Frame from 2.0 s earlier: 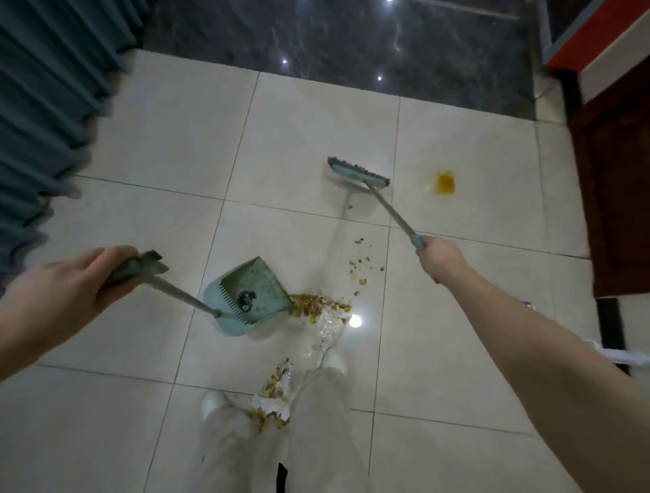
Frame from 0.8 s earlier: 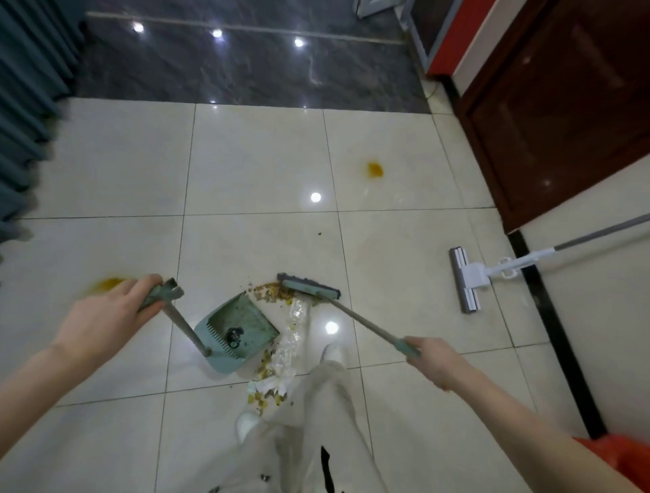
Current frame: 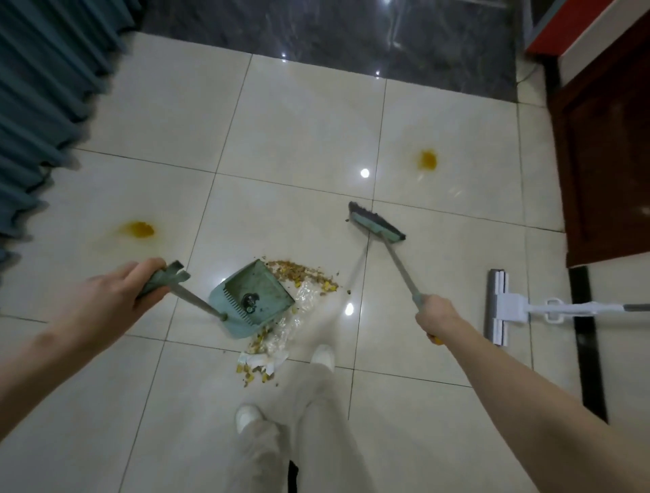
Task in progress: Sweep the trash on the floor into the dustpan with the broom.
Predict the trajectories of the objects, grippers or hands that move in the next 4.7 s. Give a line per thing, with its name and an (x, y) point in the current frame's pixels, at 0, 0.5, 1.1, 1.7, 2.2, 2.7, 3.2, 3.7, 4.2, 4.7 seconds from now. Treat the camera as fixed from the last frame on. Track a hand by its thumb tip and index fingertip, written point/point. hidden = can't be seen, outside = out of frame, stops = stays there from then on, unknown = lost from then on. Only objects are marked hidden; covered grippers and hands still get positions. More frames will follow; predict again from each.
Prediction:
teal broom: (384, 238) (336, 345) (320, 378) (227, 380) (233, 336) (209, 400) (232, 209) (252, 175) (287, 287) (322, 377)
teal long-handled dustpan: (246, 300) (206, 369) (156, 447) (114, 473) (103, 464) outside (105, 402) (158, 343) (248, 452) outside
pile of food scraps, paper and plastic wrap: (289, 310) (259, 379) (251, 388) (241, 364) (258, 340) (260, 358) (267, 337) (267, 337) (267, 337) (283, 369)
left hand: (159, 300)/(159, 276) (123, 344)/(115, 321) (63, 418)/(56, 394) (20, 458)/(5, 435) outside outside outside (49, 435)/(13, 423) outside outside
right hand: (429, 314)/(421, 304) (447, 437)/(437, 413) (355, 448)/(352, 455) (340, 445)/(333, 437) (298, 384)/(297, 384) (318, 430)/(314, 415) (291, 234)/(298, 241) (311, 203)/(310, 208) (370, 289)/(363, 289) (395, 325)/(391, 324)

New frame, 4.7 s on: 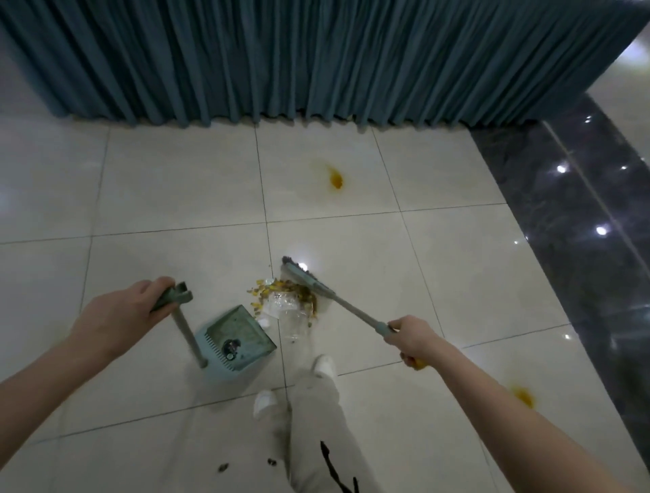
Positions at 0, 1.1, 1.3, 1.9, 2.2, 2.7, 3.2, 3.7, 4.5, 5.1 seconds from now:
teal broom: (327, 293) (323, 294) (303, 304) (322, 350) (324, 353) (288, 290) (332, 263) (397, 297) (334, 381) (352, 416)
teal long-handled dustpan: (230, 346) (265, 383) (274, 411) outside outside outside (345, 428) (438, 404) (464, 394) (478, 377)
pile of food scraps, paper and plastic wrap: (285, 303) (313, 315) (316, 324) (312, 337) (311, 330) (301, 306) (301, 306) (322, 315) (308, 313) (308, 313)
left hand: (169, 311)/(165, 288) (190, 408)/(172, 391) (193, 450)/(170, 433) outside outside outside outside (410, 466)/(402, 470) (500, 446)/(479, 471) (542, 410)/(539, 434)
right hand: (389, 335)/(386, 336) (403, 288)/(384, 285) (392, 301)/(372, 294) (414, 299)/(392, 302) (428, 314)/(405, 311) (360, 264)/(355, 264) (404, 247)/(392, 250) (442, 258)/(434, 259) (348, 291)/(341, 298) (335, 305)/(333, 318)

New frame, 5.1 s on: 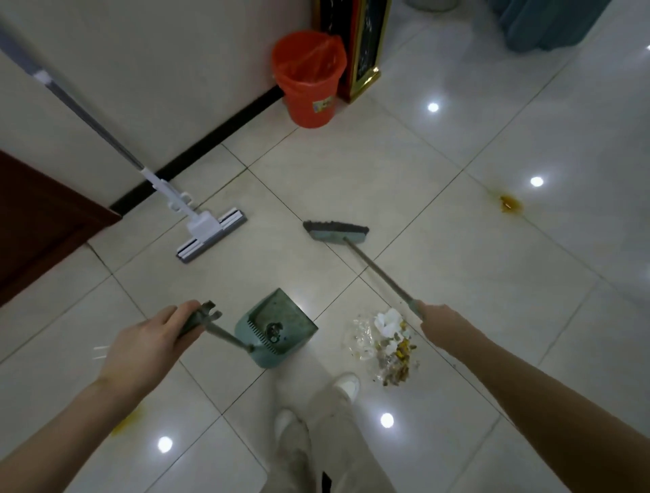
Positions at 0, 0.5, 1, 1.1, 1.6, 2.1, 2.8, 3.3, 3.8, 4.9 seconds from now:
teal broom: (349, 243) (325, 307) (283, 272) (289, 287) (402, 365) (443, 317) (427, 439) (472, 470) (429, 490) outside
teal long-handled dustpan: (272, 330) (230, 367) (218, 396) (223, 405) (300, 425) (367, 437) outside outside outside outside
pile of food scraps, paper and plastic wrap: (385, 345) (385, 345) (385, 345) (385, 345) (385, 345) (385, 345) (388, 357) (389, 353) (363, 375) (365, 383)
left hand: (202, 331)/(196, 310) (172, 360)/(166, 339) (116, 439)/(109, 408) (127, 445)/(119, 413) (210, 440)/(209, 406) (298, 446)/(285, 410) (287, 488)/(286, 453) (336, 470)/(338, 455) (340, 476)/(345, 469) outside
right hand: (431, 318)/(418, 309) (427, 393)/(420, 370) (354, 313)/(345, 306) (380, 332)/(362, 321) (573, 456)/(541, 420) (523, 400)/(501, 380) outside outside outside outside

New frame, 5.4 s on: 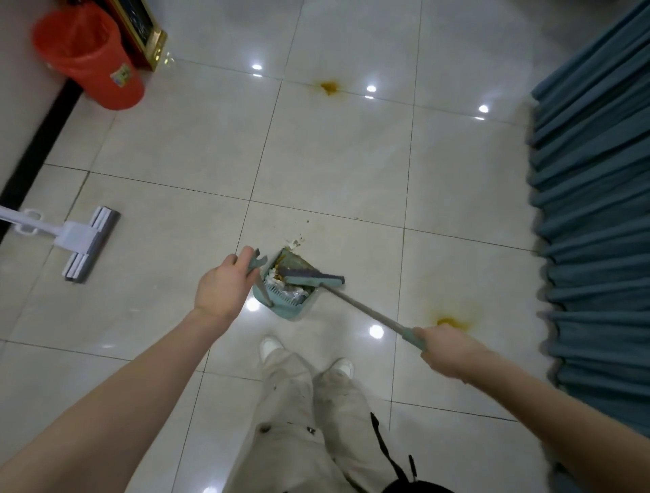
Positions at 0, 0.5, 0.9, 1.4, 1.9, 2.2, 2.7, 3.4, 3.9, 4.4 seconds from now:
teal broom: (329, 289) (338, 241) (319, 258) (328, 271) (378, 286) (339, 332) (327, 318) (306, 348) (304, 291) (279, 338)
teal long-handled dustpan: (283, 288) (271, 296) (267, 289) (270, 299) (282, 337) (270, 354) (253, 375) (244, 373) (225, 361) (221, 367)
pile of food scraps, paper and plastic wrap: (287, 285) (278, 292) (275, 288) (276, 293) (284, 322) (278, 330) (268, 347) (262, 345) (246, 336) (246, 343)
left hand: (254, 267)/(245, 258) (231, 298)/(217, 292) (232, 289)/(221, 279) (231, 295)/(220, 288) (236, 341)/(223, 334) (235, 345)/(223, 336) (222, 367)/(208, 360) (208, 359)/(193, 354) (178, 365)/(164, 358) (175, 364)/(159, 358)
right hand: (428, 344)/(415, 336) (403, 289)/(405, 290) (403, 316)/(393, 307) (433, 325)/(432, 320) (448, 352)/(442, 348) (439, 409)/(423, 393) (423, 393)/(427, 387) (423, 407)/(423, 394) (372, 350)/(366, 344) (391, 391)/(387, 372)

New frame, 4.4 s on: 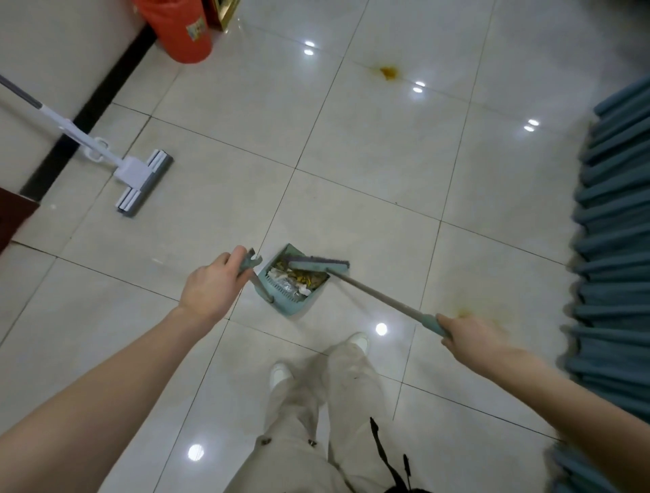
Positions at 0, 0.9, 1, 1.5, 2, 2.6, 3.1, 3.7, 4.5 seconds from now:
teal broom: (336, 273) (329, 304) (331, 293) (326, 307) (363, 323) (337, 372) (381, 318) (387, 206) outside
teal long-handled dustpan: (289, 281) (277, 317) (271, 321) (264, 330) (267, 356) (276, 369) (268, 351) (281, 227) outside
pile of food scraps, paper and plastic wrap: (296, 281) (282, 317) (275, 321) (269, 328) (273, 356) (281, 374) (274, 349) (285, 225) outside
left hand: (250, 269)/(239, 260) (244, 309)/(233, 300) (238, 314)/(226, 307) (226, 322)/(213, 316) (237, 351)/(227, 341) (261, 356)/(252, 344) (219, 317)/(208, 307) (213, 206)/(193, 191) outside
right hand: (441, 334)/(437, 319) (441, 368)/(440, 357) (436, 365)/(437, 354) (433, 381)/(418, 361) (452, 417)/(452, 406) (448, 474)/(441, 454) (468, 423)/(466, 415) (485, 285)/(482, 281) (339, 6)/(340, 8)

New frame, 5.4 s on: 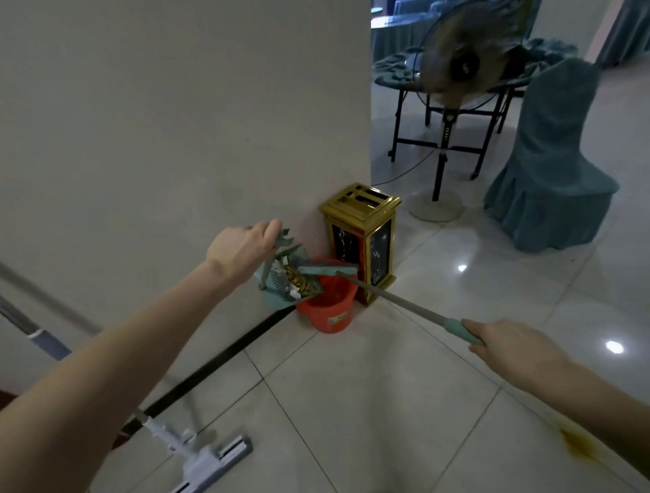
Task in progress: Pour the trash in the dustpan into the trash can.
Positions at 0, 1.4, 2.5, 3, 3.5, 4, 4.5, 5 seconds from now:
teal broom: (348, 278) (377, 258) (360, 268) (385, 262) (365, 258) (368, 259) (356, 266) (366, 264)
teal long-handled dustpan: (282, 278) (317, 259) stops
pile of food scraps, paper and plastic wrap: (295, 281) (329, 261) (332, 271) (331, 265) (335, 268) (333, 270) stops
left hand: (266, 248)/(266, 234) (312, 236)/(333, 230) (320, 236)/(341, 227) (316, 234)/(341, 227) (325, 231)/(336, 221) (326, 227)/(335, 218) (323, 235)/(343, 228) (320, 234)/(343, 231)
right hand: (466, 341)/(457, 324) (455, 311)/(455, 302) (437, 316)/(428, 307) (465, 306)/(459, 298) (439, 306)/(431, 300) (451, 301)/(446, 293) (430, 304)/(415, 299) (449, 298)/(438, 294)

